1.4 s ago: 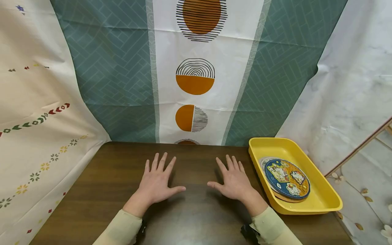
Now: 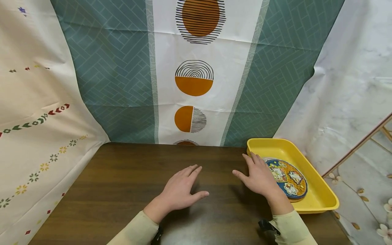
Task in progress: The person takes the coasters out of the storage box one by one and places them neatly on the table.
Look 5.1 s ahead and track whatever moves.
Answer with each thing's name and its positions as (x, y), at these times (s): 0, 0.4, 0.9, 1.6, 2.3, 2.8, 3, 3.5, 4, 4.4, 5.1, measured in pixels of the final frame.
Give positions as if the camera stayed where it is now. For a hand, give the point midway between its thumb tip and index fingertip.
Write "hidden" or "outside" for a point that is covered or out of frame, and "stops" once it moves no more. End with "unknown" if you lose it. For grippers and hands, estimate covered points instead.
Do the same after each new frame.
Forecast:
left hand: (203, 180) (214, 181) (224, 182) (235, 183) (244, 184) (245, 185) (245, 185) (245, 187) (244, 187) (243, 186) (256, 180)
right hand: (237, 163) (254, 165) (272, 169) (294, 173) (305, 174) (315, 174) (317, 175) (319, 177) (321, 177) stops

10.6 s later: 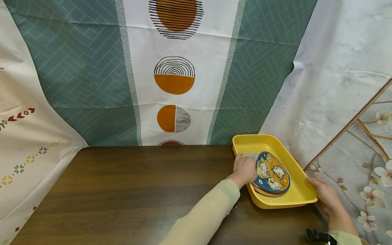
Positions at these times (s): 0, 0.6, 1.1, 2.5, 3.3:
blue and orange cartoon coaster: (271, 173) (271, 172) (271, 172) (268, 169) (257, 167)
left hand: (253, 171) (256, 167) (257, 167) (253, 159) (239, 161)

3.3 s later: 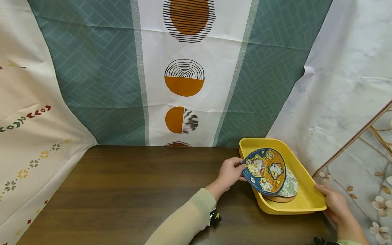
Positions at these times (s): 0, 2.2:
blue and orange cartoon coaster: (264, 171) (193, 159)
left hand: (246, 165) (175, 157)

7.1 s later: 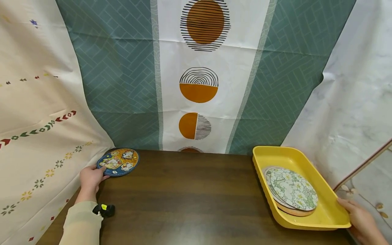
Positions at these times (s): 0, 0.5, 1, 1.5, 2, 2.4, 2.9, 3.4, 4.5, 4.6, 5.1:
left hand: (97, 166) (97, 167) (96, 167) (105, 162) (120, 156) (134, 154) (151, 152) (171, 154) (206, 158) (208, 158) (220, 160)

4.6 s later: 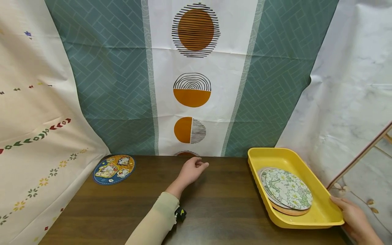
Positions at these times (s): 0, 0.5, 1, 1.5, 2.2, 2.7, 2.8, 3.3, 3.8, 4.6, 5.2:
left hand: (203, 161) (215, 162) (234, 165) (248, 167) (264, 176) (273, 179) (273, 179) (274, 185) (271, 190) (270, 191) (272, 187)

